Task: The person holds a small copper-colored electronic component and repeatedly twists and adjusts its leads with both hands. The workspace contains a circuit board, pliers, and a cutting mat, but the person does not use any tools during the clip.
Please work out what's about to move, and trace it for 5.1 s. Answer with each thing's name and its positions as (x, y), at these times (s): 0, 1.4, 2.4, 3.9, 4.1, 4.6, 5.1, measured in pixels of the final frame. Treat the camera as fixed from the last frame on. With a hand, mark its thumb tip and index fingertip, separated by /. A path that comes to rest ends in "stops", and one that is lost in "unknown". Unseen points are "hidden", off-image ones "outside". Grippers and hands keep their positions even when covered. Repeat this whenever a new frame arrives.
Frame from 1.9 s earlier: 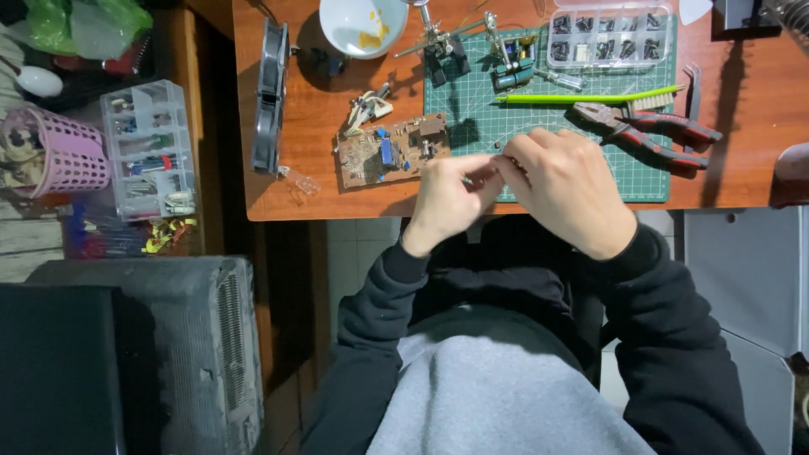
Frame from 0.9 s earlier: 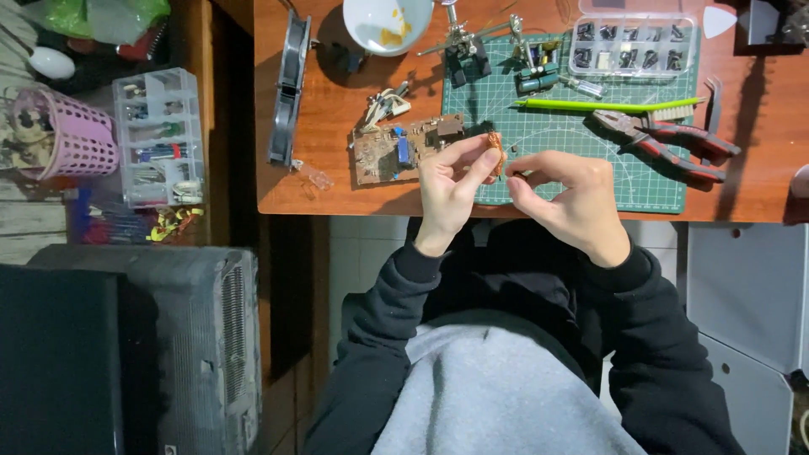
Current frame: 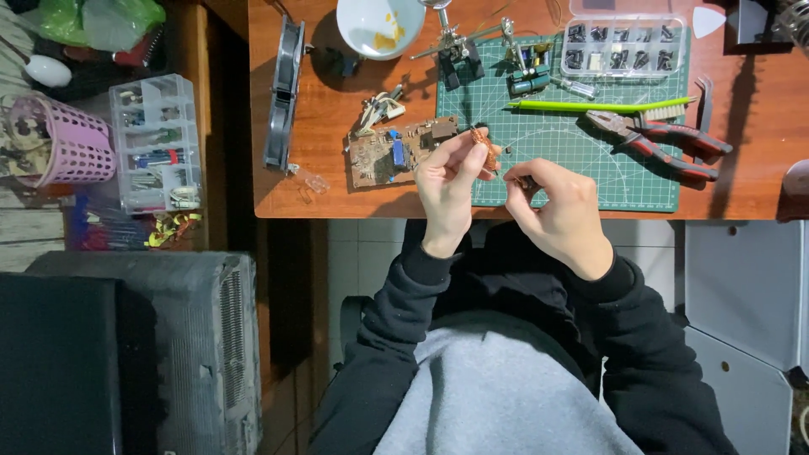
copper wire coil: (485, 150) (511, 156) (535, 173) (514, 165) (522, 160) (516, 158) (513, 164)
small dark bobbin: (526, 185) (524, 209) (549, 158) (542, 179) (542, 177) (535, 174) (530, 178)
left hand: (486, 147)/(484, 128) (523, 167)/(513, 150) (534, 187)/(542, 173) (517, 175)/(526, 166) (515, 173)/(519, 158) (514, 170)/(514, 150) (517, 173)/(514, 152)
right hand: (514, 179)/(508, 182) (520, 199)/(519, 203) (554, 127)/(534, 155) (520, 165)/(520, 158) (524, 164)/(535, 162) (520, 172)/(531, 164) (515, 186)/(557, 140)

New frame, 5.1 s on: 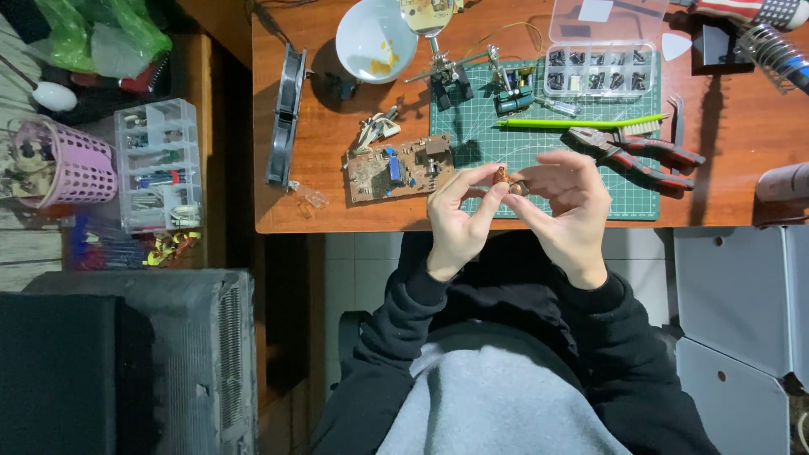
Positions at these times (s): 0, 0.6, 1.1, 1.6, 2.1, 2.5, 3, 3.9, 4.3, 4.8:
copper wire coil: (502, 176) (502, 175) (491, 171) (484, 174) (476, 171) (474, 168) (483, 173) (518, 214) (514, 211) (496, 184)
small dark bobbin: (517, 188) (516, 186) (514, 193) hidden hidden hidden hidden hidden hidden (521, 215)
left hand: (505, 184)/(502, 166) (505, 184)/(502, 165) (490, 178)/(488, 161) (474, 174)/(482, 156) (465, 169)/(471, 151) (462, 168)/(468, 149) (484, 179)/(482, 161) (517, 215)/(527, 210) (512, 219)/(517, 210) (490, 192)/(495, 179)
right hand: (504, 196)/(541, 153) (511, 186)/(516, 167) (505, 193)/(508, 188) (512, 198)/(501, 207) (501, 201)/(495, 213) (488, 213)/(486, 217) (496, 213)/(503, 225) (522, 168)/(520, 185) (505, 181)/(512, 191) (500, 198)/(519, 206)

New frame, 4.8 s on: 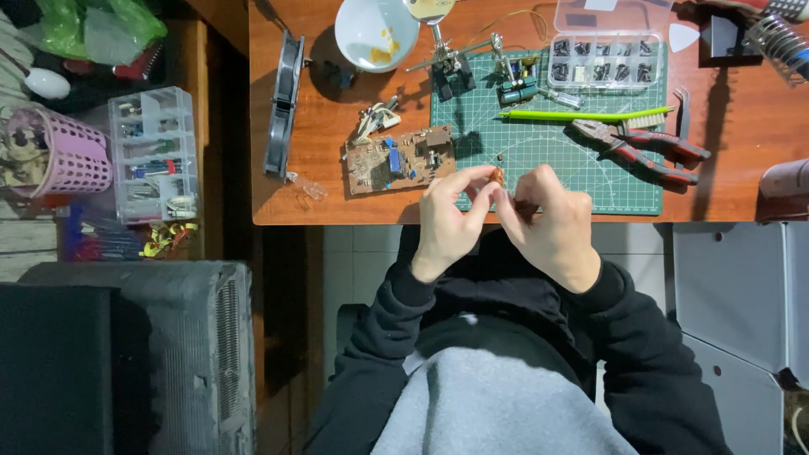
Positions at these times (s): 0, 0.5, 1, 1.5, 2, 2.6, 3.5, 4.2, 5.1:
copper wire coil: (498, 177) (481, 171) (477, 169) (479, 157) (479, 159) (469, 159) (467, 161) (473, 164) (520, 193)
small dark bobbin: (523, 209) (512, 209) (516, 209) (495, 201) (489, 208) (481, 205) (490, 206) (482, 215) hidden
left hand: (491, 185)/(497, 172) (479, 171)/(484, 156) (469, 165)/(480, 151) (471, 158)/(477, 142) (481, 164)/(473, 149) (463, 158)/(466, 143) (460, 156)/(466, 144) (476, 163)/(471, 154) (520, 196)/(530, 180)
right hand: (502, 191)/(521, 200) (489, 197)/(500, 205) (497, 198)/(496, 203) (484, 195)/(490, 197) (479, 200)/(489, 209) (476, 200)/(478, 197) (491, 203)/(494, 204) (480, 208)/(484, 212) (531, 165)/(539, 164)

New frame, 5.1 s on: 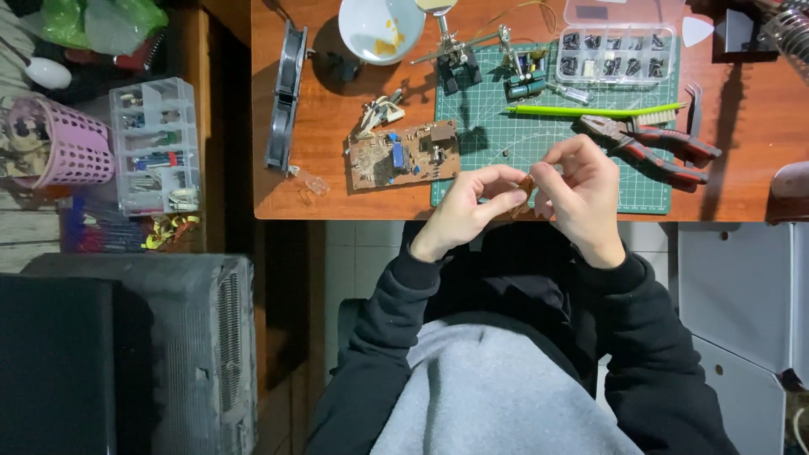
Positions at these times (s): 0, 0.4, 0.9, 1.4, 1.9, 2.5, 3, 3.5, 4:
copper wire coil: (525, 191) (529, 200) (514, 180) (499, 161) (497, 167) (487, 153) (490, 157) (489, 151) (505, 168)
small dark bobbin: hidden hidden (540, 181) hidden hidden (517, 183) (508, 187) (494, 197) (527, 187)
left hand: (525, 194)/(535, 178) (528, 203)/(542, 193) (518, 197)/(524, 194) (500, 168)/(504, 154) (495, 163)/(500, 150) (480, 155)/(487, 137) (479, 156)/(488, 141) (484, 156)/(483, 138) (506, 172)/(503, 157)
right hand: (536, 163)/(545, 162) (524, 158)/(532, 176) (511, 172)/(525, 177) (512, 179)/(516, 188) (512, 186)/(517, 193) (510, 184)/(498, 175) (504, 185)/(500, 185) (484, 191)/(491, 199) (531, 168)/(539, 178)

